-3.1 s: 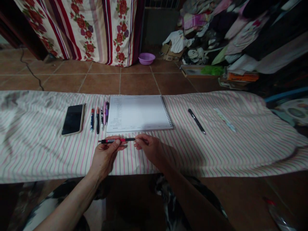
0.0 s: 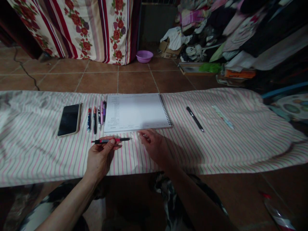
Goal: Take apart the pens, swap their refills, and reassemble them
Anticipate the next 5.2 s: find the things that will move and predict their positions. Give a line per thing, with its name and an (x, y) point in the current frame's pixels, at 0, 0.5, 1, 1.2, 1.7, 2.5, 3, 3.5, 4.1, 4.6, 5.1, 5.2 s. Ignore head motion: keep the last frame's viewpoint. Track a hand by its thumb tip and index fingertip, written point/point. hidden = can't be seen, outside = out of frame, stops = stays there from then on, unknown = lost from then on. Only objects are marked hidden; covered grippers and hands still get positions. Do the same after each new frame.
red and black pen: (112, 141) (112, 140) (111, 140) (112, 140) (114, 139) (115, 139) (115, 139) (117, 138) (118, 138) stops
left hand: (116, 140)/(113, 138) (115, 139)/(113, 139) (116, 139)/(113, 138) (117, 138)/(113, 138) (119, 138)/(115, 137) (120, 138)/(117, 137) (120, 137)/(116, 138) (121, 137)/(118, 137) (121, 137)/(119, 136) (124, 138)/(121, 137) stops
right hand: (140, 136)/(138, 134) (146, 137)/(142, 137) (153, 128)/(151, 128) (155, 129)/(153, 128) (160, 128)/(158, 127) (154, 134)/(151, 134) (150, 136)/(144, 136) (148, 137)/(144, 137) (139, 139)/(140, 138) (138, 136)/(138, 142) stops

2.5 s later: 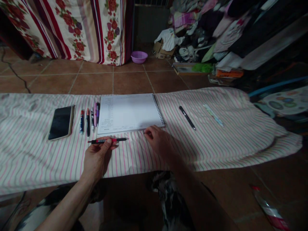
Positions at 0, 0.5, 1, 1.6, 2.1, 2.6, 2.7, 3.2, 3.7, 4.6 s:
red and black pen: (108, 141) (108, 140) (110, 139) (111, 139) (113, 139) (113, 140) (113, 140) (114, 140) (115, 139) (118, 143)
left hand: (113, 139)/(110, 139) (112, 139)/(109, 139) (114, 138)/(111, 138) (114, 139)/(112, 138) (117, 139)/(114, 138) (117, 139)/(115, 138) (117, 139)/(115, 138) (118, 140)/(115, 137) (119, 141)/(115, 135) (118, 150)/(121, 141)
right hand: (148, 134)/(145, 134) (143, 136)/(138, 137) (142, 137)/(138, 137) (132, 139)/(134, 138) (131, 137)/(132, 142) (132, 137)/(131, 142) (131, 137)/(131, 141) (132, 137)/(132, 141) (133, 136)/(134, 139) (132, 138)/(133, 142)

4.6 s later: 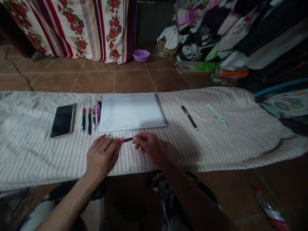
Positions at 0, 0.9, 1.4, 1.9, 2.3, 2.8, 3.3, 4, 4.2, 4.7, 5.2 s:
right hand: (134, 137)/(134, 141) (148, 134)/(144, 131) (135, 137)/(135, 143) (135, 138)/(136, 143) (135, 139)/(136, 144) (137, 134)/(135, 141) (135, 137)/(135, 141) stops

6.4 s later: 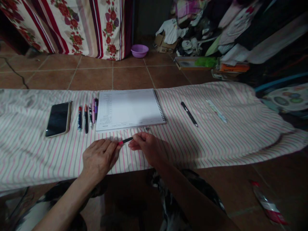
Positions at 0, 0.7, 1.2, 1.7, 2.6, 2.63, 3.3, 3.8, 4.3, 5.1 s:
red and black pen: (119, 144) (119, 143) (118, 143) (119, 144) (118, 143) (118, 143) (116, 139) (112, 139) (114, 136) (115, 137)
left hand: (119, 147)/(118, 144) (119, 147)/(118, 143) (119, 146)/(117, 144) (119, 146)/(117, 145) (119, 148)/(117, 143) (119, 148)/(117, 143) (112, 143)/(110, 134) (107, 138)/(105, 136) (108, 136)/(100, 124) (106, 135)/(104, 128)
right hand: (133, 135)/(133, 140) (133, 134)/(133, 139) (133, 135)/(133, 140) (133, 135)/(133, 140) (131, 135)/(130, 137) (130, 135)/(130, 137) (133, 134)/(133, 137) (126, 141)/(127, 137) stops

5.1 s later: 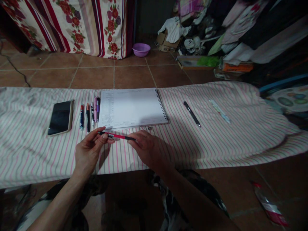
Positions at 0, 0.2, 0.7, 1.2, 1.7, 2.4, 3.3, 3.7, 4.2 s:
red and black pen: (117, 136) (117, 136) (117, 138) (117, 136) (114, 136) (112, 135) stops
right hand: (129, 141)/(127, 139) (128, 141)/(127, 139) (128, 142)/(127, 140) (127, 141)/(127, 139) (129, 141)/(128, 131) (130, 140)/(129, 140) stops

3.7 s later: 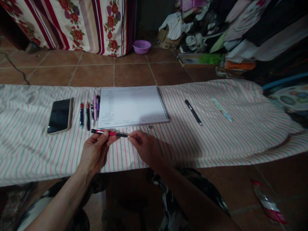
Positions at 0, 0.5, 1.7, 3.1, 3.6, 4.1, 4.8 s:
left hand: (110, 132)/(108, 131) (111, 131)/(109, 131) (110, 132)/(110, 131) (114, 132)/(112, 130) (117, 133)/(114, 134) (116, 131)/(111, 135) (113, 131)/(113, 132)

